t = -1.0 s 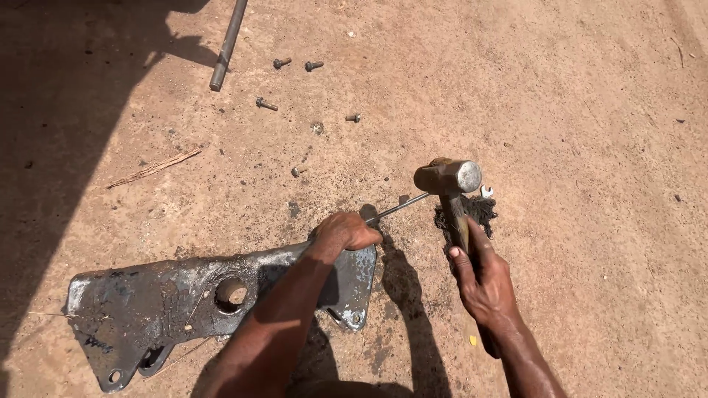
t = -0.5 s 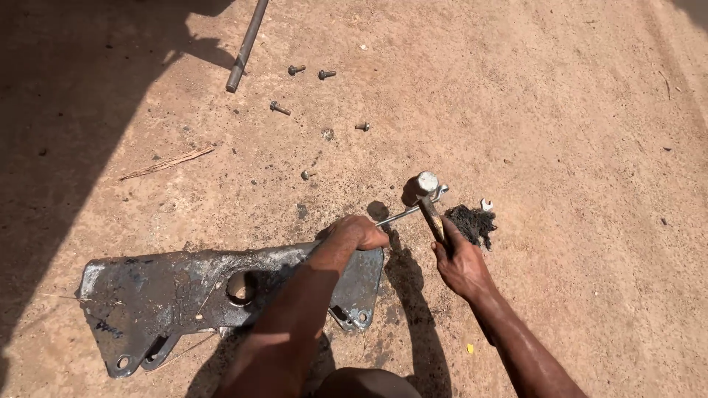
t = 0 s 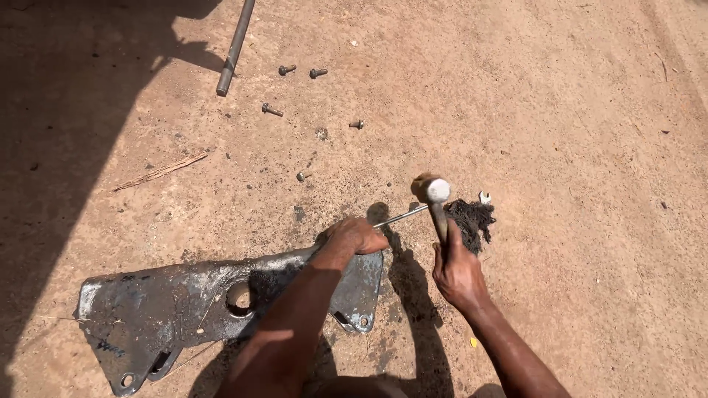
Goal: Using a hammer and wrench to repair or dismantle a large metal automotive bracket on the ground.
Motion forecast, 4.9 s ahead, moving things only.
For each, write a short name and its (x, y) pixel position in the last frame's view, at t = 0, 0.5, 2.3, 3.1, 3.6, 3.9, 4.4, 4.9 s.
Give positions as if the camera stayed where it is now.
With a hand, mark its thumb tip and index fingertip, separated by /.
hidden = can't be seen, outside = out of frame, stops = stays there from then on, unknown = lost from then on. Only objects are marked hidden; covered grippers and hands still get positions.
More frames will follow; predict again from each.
sledge hammer with wooden handle: (440, 227) (468, 220) (466, 305) stops
long silver ring wrench: (403, 216) (421, 263) (421, 263) (421, 263) (421, 263) (421, 263) (418, 224) (425, 207)
large gray metal bracket: (226, 303) (220, 306) (240, 314) (286, 222) (278, 203) (281, 196) (299, 180) (284, 172)
left hand: (380, 244)/(360, 243) (379, 244)/(361, 252) outside (188, 139)/(163, 167) (157, 119)/(157, 163) (176, 110)/(163, 147) (378, 162)/(357, 153) (404, 185)/(370, 194)
right hand: (449, 244)/(460, 223) (459, 239)/(477, 217) (348, 244)/(348, 235) (403, 251)/(386, 259) (393, 225)/(396, 218) (389, 217)/(391, 209) (418, 242)/(419, 241) (423, 208)/(421, 214)

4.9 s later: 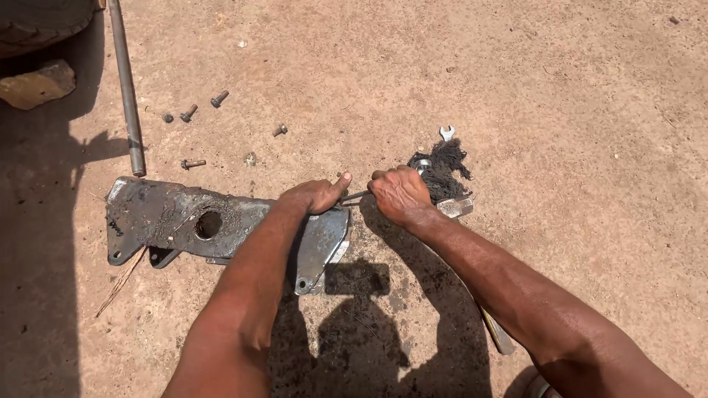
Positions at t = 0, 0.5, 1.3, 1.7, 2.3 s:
long silver ring wrench: (371, 191) (375, 199) (387, 210) (385, 209) (365, 209)
large gray metal bracket: (227, 229) (230, 236) (248, 232) (244, 232) (241, 232)
left hand: (347, 176)/(329, 195) (351, 181)/(338, 205) (364, 183)/(354, 197) stops
right hand: (379, 186)/(384, 191) (395, 188)/(401, 194) (419, 201)/(408, 205) (418, 198)/(408, 198) (403, 193)/(396, 195)

